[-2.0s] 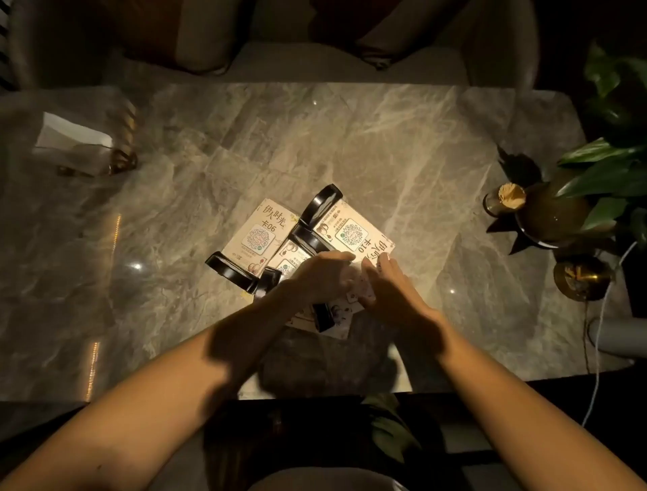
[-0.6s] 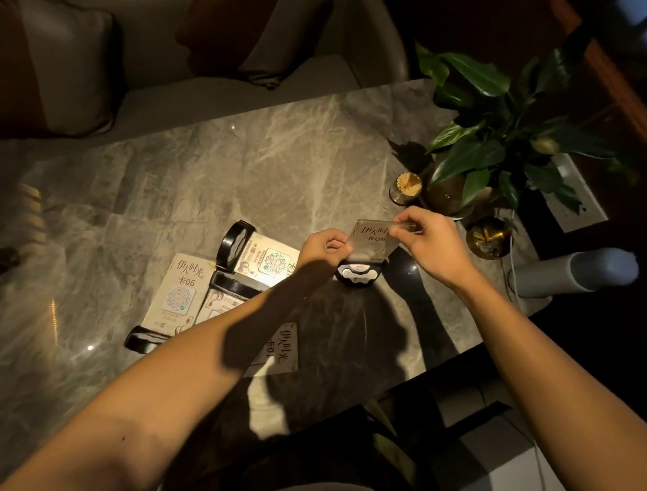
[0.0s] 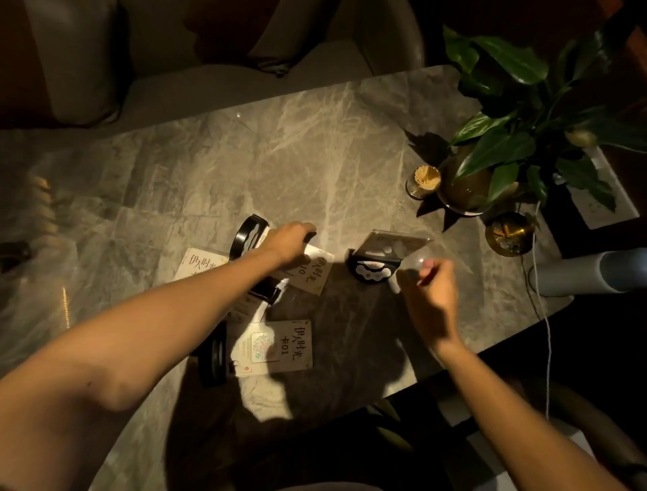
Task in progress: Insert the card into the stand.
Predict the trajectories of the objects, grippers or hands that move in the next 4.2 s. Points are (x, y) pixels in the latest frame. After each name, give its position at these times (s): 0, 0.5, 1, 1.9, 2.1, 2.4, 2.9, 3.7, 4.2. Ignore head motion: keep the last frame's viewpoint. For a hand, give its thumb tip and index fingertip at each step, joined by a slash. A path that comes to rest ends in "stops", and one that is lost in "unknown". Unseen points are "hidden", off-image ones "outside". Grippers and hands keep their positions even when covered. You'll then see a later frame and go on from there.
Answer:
acrylic sign stand with card 10: (288, 257) (290, 260) (294, 215) (301, 229) stops
acrylic sign stand with card 01: (259, 349) (259, 349) (259, 349) (259, 349) (259, 349) (270, 349) (272, 352) (320, 299) (324, 298)
left hand: (309, 259)/(312, 235) (295, 263)/(303, 242) (293, 213)/(293, 202) (270, 275)/(265, 256) (270, 311)/(266, 295) (270, 347)/(260, 327) (266, 345)/(266, 324) (315, 302)/(314, 278) (305, 298)/(302, 290)

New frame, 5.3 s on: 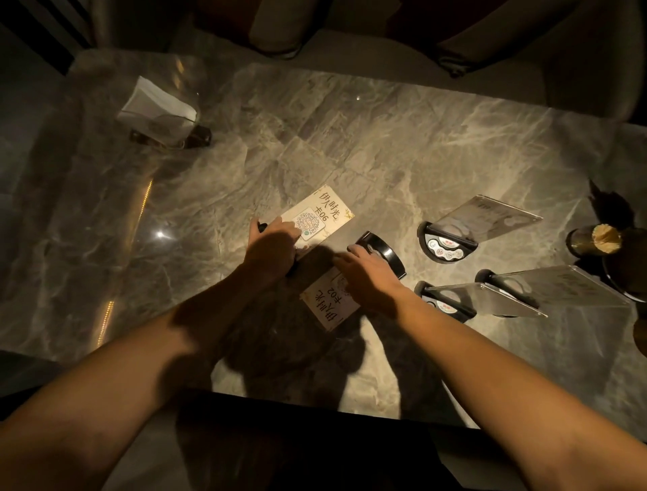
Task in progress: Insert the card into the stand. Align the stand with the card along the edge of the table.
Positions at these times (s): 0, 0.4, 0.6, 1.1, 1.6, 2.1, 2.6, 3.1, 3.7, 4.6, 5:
acrylic sign stand with card 09: (536, 289) (536, 289) (536, 289) (536, 289) (536, 289) (536, 289) (536, 289) (536, 289) (536, 289) (536, 289) (555, 297)
acrylic sign stand with card 02: (349, 282) (351, 270) (344, 238) (372, 252) (368, 261) stops
acrylic sign stand with card 06: (306, 224) (303, 224) (299, 226) (299, 226) (299, 226) (311, 225) (308, 227) (362, 165) (391, 169) (405, 189) (405, 189)
left hand: (296, 244)/(293, 246) (320, 250)/(305, 228) (319, 243)/(310, 226) (346, 240)/(350, 232) (337, 250)/(341, 242) (325, 234)/(312, 200) (323, 225)/(308, 204) (353, 151)/(359, 143) (373, 164)/(371, 160) (605, 255)/(612, 212) (565, 284)/(577, 274)
right hand: (348, 281)/(340, 264) (351, 257)/(349, 250) (360, 232)/(365, 231) (385, 254)/(383, 243) (390, 272)/(385, 256) (409, 188)/(405, 175) (367, 207)/(361, 215) (396, 154)/(402, 144) (419, 153)/(424, 148) (604, 258)/(605, 231) (604, 301)/(597, 298)

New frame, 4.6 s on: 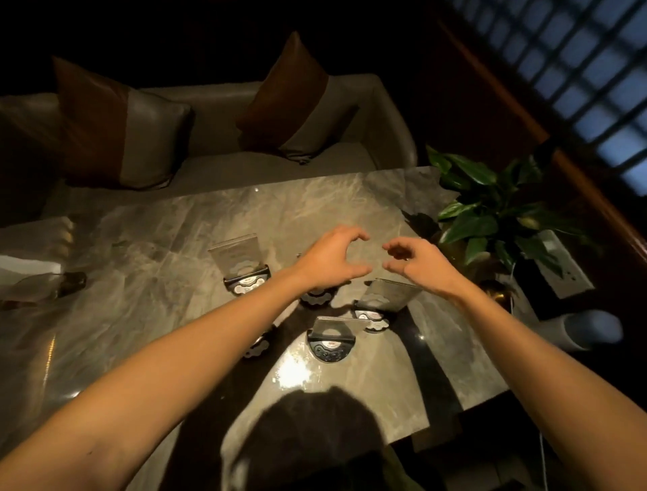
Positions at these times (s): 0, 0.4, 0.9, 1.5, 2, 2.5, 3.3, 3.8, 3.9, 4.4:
acrylic sign stand with card 09: (381, 305) (391, 303) (400, 286) (427, 136) (435, 132) (435, 146) stops
left hand: (374, 268)/(370, 239) (382, 293)/(389, 283) (389, 264)/(391, 263) (405, 108)/(406, 107) (423, 121)/(423, 121) (426, 138)/(426, 137) (428, 136)/(429, 135) (413, 137)/(408, 134) (407, 138)/(402, 137) (346, 189)/(340, 187)
right hand: (386, 268)/(385, 249) (413, 294)/(408, 293) (417, 266)/(412, 267) (441, 109)/(436, 109) (450, 115)/(448, 118) (451, 133)/(446, 135) (453, 134)/(450, 134) (457, 135)/(461, 122) (460, 129)/(464, 114) (391, 157)/(386, 142)

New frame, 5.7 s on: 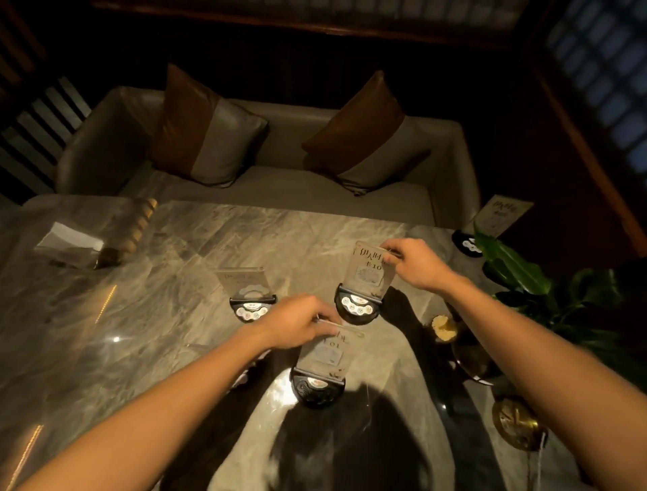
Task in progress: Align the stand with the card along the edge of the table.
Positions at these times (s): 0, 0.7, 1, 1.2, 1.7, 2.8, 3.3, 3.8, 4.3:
acrylic sign stand with card 10: (365, 281) (445, 212) (444, 218) stops
acrylic sign stand with card 01: (326, 362) (401, 219) (408, 215) (408, 214) (408, 213) (404, 217) stops
left hand: (337, 329)/(340, 329) (410, 195)/(408, 192) (419, 189)/(415, 186) (420, 185)/(416, 181) (427, 189)/(424, 177) (463, 201)/(463, 195) (376, 187)/(370, 183) (224, 295)/(223, 286) (196, 360)/(198, 340)
right hand: (383, 256)/(376, 255) (471, 186)/(464, 187) (472, 191)/(466, 193) (472, 196)/(465, 197) (470, 201)/(461, 195) (517, 208)/(507, 208) (489, 194)/(490, 176) (285, 257)/(285, 232) (245, 287)/(241, 266)

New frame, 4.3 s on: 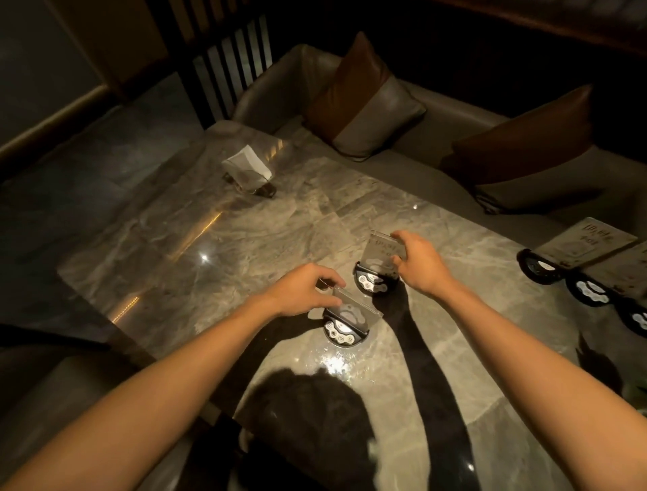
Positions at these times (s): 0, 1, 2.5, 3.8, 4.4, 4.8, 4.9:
acrylic sign stand with card 09: (637, 316) (637, 316) (637, 316) outside outside outside outside
acrylic sign stand with card 10: (612, 276) (612, 276) (612, 276) (643, 288) (641, 281) stops
acrylic sign stand with card 02: (348, 316) (433, 239) (492, 200) stops
acrylic sign stand with card 06: (379, 263) (510, 227) (561, 224) stops
left hand: (343, 304)/(346, 288) (449, 209)/(448, 205) (577, 198)/(567, 173) outside outside stops
right hand: (395, 259)/(395, 238) (549, 207)/(542, 198) outside outside outside stops

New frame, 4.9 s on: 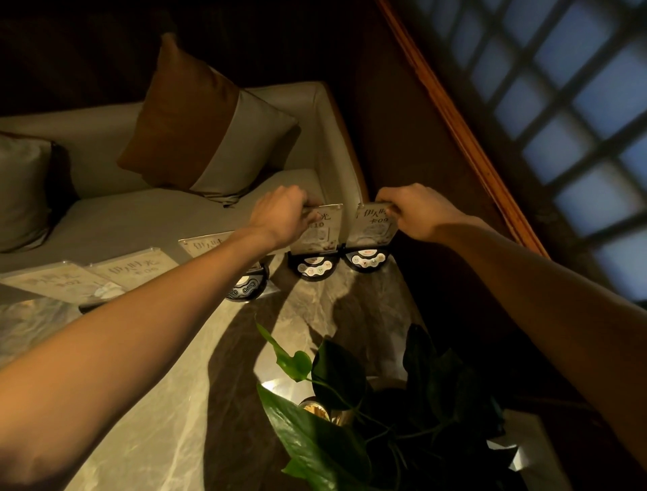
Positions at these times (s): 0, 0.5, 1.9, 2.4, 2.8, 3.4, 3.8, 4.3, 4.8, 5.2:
acrylic sign stand with card 10: (315, 241) (317, 243) (283, 253) stops
acrylic sign stand with card 01: (228, 265) (228, 265) (232, 265) (240, 258) (247, 253) (249, 250) (247, 250) (246, 249) (240, 262) (240, 262)
acrylic sign stand with card 06: (137, 269) (137, 269) (137, 269) (137, 269) (137, 269) (137, 269) (137, 269) (137, 269) (136, 287) (154, 274)
left hand: (320, 213)/(322, 206) (321, 217)/(323, 211) (212, 261)/(217, 237) (210, 238)/(216, 233) (227, 231)/(234, 226) (225, 230)/(227, 227) (225, 230)/(227, 227) (225, 236)/(226, 217) (133, 268)/(134, 262) (153, 251)/(158, 243)
right hand: (388, 211)/(376, 205) (390, 208)/(378, 204) (265, 218)/(259, 197) (237, 227)/(238, 230) (255, 221)/(256, 225) (255, 221)/(256, 224) (254, 220)/(255, 224) (257, 221)/(253, 219) (153, 262)/(162, 255) (170, 240)/(171, 241)

